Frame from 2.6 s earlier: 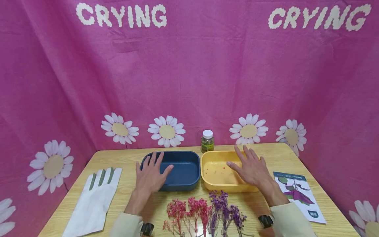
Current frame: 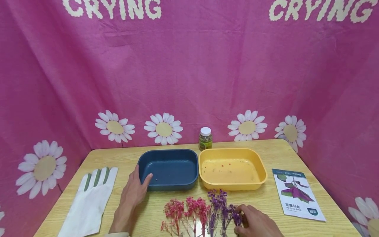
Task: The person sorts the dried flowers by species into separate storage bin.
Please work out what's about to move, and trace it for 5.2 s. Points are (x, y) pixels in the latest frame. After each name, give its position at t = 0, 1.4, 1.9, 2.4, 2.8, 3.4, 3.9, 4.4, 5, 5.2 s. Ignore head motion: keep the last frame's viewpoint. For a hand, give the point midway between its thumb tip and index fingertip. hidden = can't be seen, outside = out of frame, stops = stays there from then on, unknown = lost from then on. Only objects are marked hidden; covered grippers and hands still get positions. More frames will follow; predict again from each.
small purple dried flower sprig: (237, 218) (236, 201) (213, 181) (194, 168) (180, 162) (171, 166) (168, 169) stops
right hand: (234, 218) (238, 197) (216, 180) (197, 168) (184, 162) (175, 164) (172, 166) (174, 161) (183, 165) (187, 169)

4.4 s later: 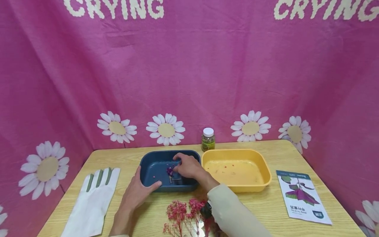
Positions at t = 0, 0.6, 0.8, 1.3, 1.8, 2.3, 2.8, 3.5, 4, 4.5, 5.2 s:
bushy purple dried flower sprig: (232, 215) (232, 215) (232, 215) (232, 215) (232, 215) (232, 215) (232, 215) (235, 212) (236, 207) (234, 207) (233, 209)
right hand: (176, 162) (186, 166) (190, 170) (198, 183) (207, 196) (228, 201) (233, 211) (240, 220) (232, 211) (231, 212) (233, 218)

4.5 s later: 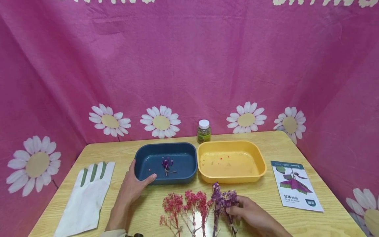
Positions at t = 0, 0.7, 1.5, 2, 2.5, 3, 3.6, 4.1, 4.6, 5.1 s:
bushy purple dried flower sprig: (230, 199) (228, 202) (227, 200) (218, 181) (203, 160) (190, 151) (176, 151) (170, 156) (170, 159) (173, 161)
right hand: (227, 203) (228, 209) (226, 206) (216, 187) (202, 165) (189, 155) (178, 152) (176, 154) (175, 154) (179, 156)

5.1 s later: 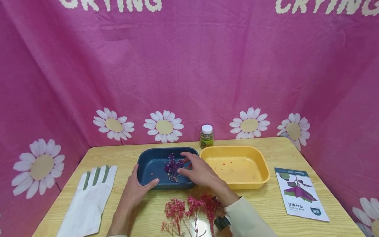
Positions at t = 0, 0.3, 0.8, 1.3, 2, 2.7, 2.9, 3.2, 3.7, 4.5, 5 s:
long purple dried flower sprig: (224, 204) (224, 204) (224, 204) (224, 204) (224, 204) (225, 206) (225, 204) (225, 201) (223, 195) (204, 175) (196, 162)
right hand: (182, 160) (190, 162) (203, 173) (215, 183) (226, 196) (233, 212) (233, 211) (232, 210) (228, 203) (208, 182) (199, 168)

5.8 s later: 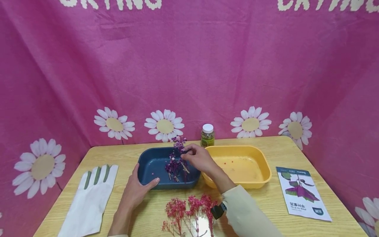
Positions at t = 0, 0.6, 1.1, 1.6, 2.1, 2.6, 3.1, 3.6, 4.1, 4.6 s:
long purple dried flower sprig: (179, 148) (175, 150) (173, 156) stops
right hand: (185, 152) (179, 152) (179, 158) (180, 159) (187, 157) (202, 162) (220, 163) (241, 160) (255, 159) (257, 162)

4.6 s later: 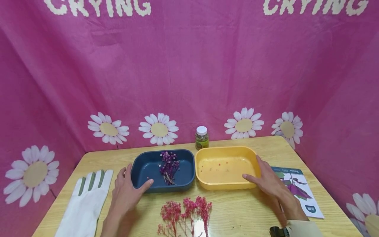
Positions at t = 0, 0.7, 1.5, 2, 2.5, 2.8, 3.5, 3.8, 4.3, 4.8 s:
pink dried flower bunch: (172, 213) (172, 213) (172, 213) (172, 212) (171, 211) (169, 211) (176, 205) (183, 204) (194, 187) (196, 181)
left hand: (146, 169) (155, 186) (168, 210) (173, 222) (173, 226) (172, 224) (178, 213) (183, 206) (192, 189) (194, 183)

